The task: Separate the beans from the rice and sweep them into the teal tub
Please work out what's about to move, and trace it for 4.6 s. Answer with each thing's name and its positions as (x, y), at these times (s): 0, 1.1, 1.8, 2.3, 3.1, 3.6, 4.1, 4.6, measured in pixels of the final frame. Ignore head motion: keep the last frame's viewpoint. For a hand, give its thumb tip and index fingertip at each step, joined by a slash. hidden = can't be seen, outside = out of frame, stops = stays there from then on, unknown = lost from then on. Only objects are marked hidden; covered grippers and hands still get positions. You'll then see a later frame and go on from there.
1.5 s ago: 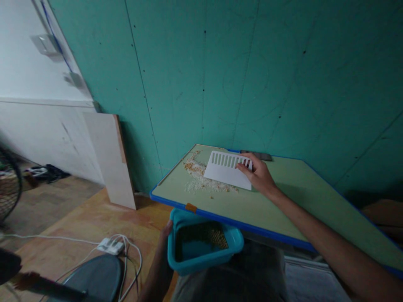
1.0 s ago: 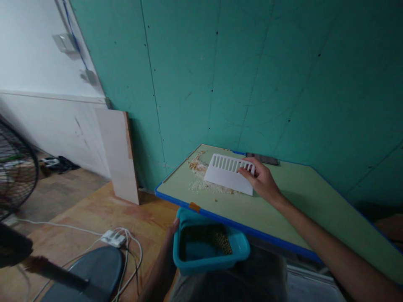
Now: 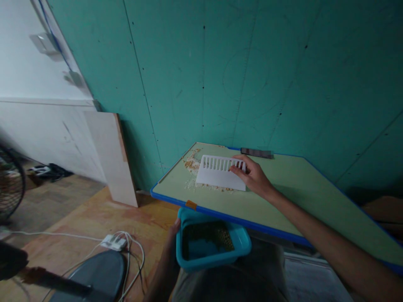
white slotted plastic scraper: (221, 173) (218, 178) (217, 182) (219, 188) (235, 186) (226, 185) (212, 150) (183, 204)
teal plastic tub: (210, 241) (209, 240) (209, 239) (214, 240) (221, 244) (227, 247) (212, 240) (201, 242)
left hand: (182, 217)/(190, 212) (181, 217)/(189, 213) (180, 216)/(189, 213) (182, 219)/(192, 212) (186, 222)/(198, 214) (194, 220)/(204, 215) (184, 216)/(194, 209) (181, 213)/(187, 208)
right hand: (230, 168)/(230, 161) (228, 172)/(228, 166) (228, 176)/(228, 169) (229, 182)/(230, 175) (245, 179)/(247, 172) (237, 180)/(238, 172) (219, 145)/(219, 141) (202, 221)/(190, 212)

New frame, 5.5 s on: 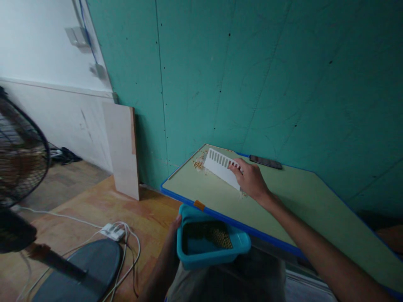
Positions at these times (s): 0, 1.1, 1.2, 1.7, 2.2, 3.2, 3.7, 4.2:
white slotted plastic scraper: (223, 167) (214, 151) (212, 150) (213, 154) (214, 159) (215, 169) (213, 171) (209, 174)
teal plastic tub: (210, 239) (211, 239) (213, 239) (209, 238) (199, 233) (196, 231) (198, 232) (200, 232)
left hand: (184, 214)/(194, 209) (184, 212)/(193, 208) (185, 213)/(195, 210) (180, 213)/(189, 209) (174, 212)/(184, 208) (169, 209)/(179, 207) (172, 210)/(183, 209) (173, 210)/(184, 212)
right hand: (231, 166)/(229, 167) (221, 147)/(221, 148) (219, 148)/(220, 148) (219, 150)/(221, 150) (220, 155)/(222, 154) (223, 163)/(223, 162) (221, 165)/(220, 164) (217, 168)/(217, 168)

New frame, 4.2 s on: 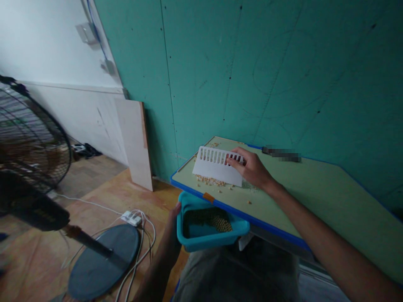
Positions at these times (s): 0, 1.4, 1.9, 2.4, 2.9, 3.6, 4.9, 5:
white slotted plastic scraper: (219, 166) (212, 169) (212, 168) (211, 170) (210, 171) (208, 172) (235, 161) (240, 159)
right hand: (227, 160)/(227, 160) (222, 164)/(221, 162) (221, 163)/(221, 161) (221, 164)/(219, 161) (219, 165)/(218, 163) (218, 167)/(216, 163) (245, 155)/(245, 153) (249, 154)/(249, 152)

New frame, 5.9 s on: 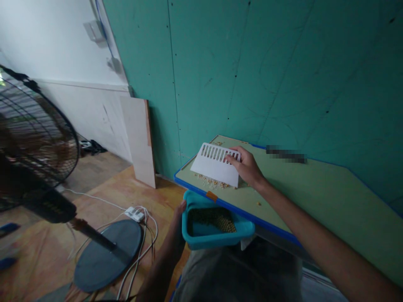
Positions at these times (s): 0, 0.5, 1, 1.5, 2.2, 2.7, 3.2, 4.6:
white slotted plastic scraper: (216, 164) (213, 165) (212, 166) (212, 166) (211, 167) (210, 168) (208, 169) (207, 172)
right hand: (226, 156)/(227, 152) (223, 157)/(224, 153) (222, 158)/(222, 154) (222, 158)/(222, 154) (221, 159)/(221, 154) (220, 160)/(220, 155) (219, 161)/(219, 156) (217, 163)/(217, 158)

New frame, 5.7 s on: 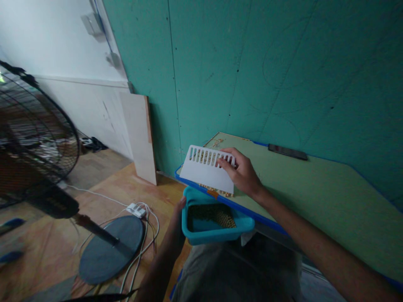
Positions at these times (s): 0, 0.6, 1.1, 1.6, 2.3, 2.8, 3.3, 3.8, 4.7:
white slotted plastic scraper: (208, 169) (207, 170) (207, 170) (206, 170) (210, 166) (209, 170) (208, 172) (211, 168) (245, 150)
right hand: (218, 160)/(219, 155) (218, 161)/(217, 156) (217, 161)/(217, 156) (217, 161)/(217, 156) (220, 159)/(220, 153) (219, 160)/(219, 156) (219, 162)/(218, 157) (224, 158)/(225, 154) (256, 143)/(258, 139)

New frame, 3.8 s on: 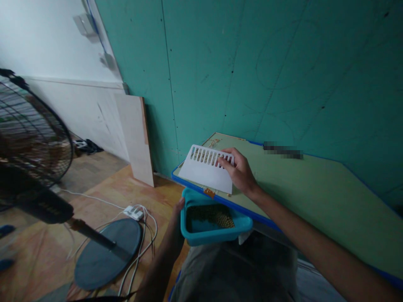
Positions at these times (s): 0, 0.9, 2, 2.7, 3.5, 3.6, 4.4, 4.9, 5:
white slotted plastic scraper: (207, 169) (240, 149) (215, 172) (216, 171) (212, 176) (213, 177) (230, 160) (237, 158) (240, 157)
right hand: (219, 158)/(221, 154) (250, 143)/(253, 139) (227, 164)/(228, 159) (226, 162)/(226, 158) (223, 167)/(221, 161) (224, 167)/(221, 160) (241, 153)/(238, 148) (249, 151)/(246, 145) (251, 150)/(249, 145)

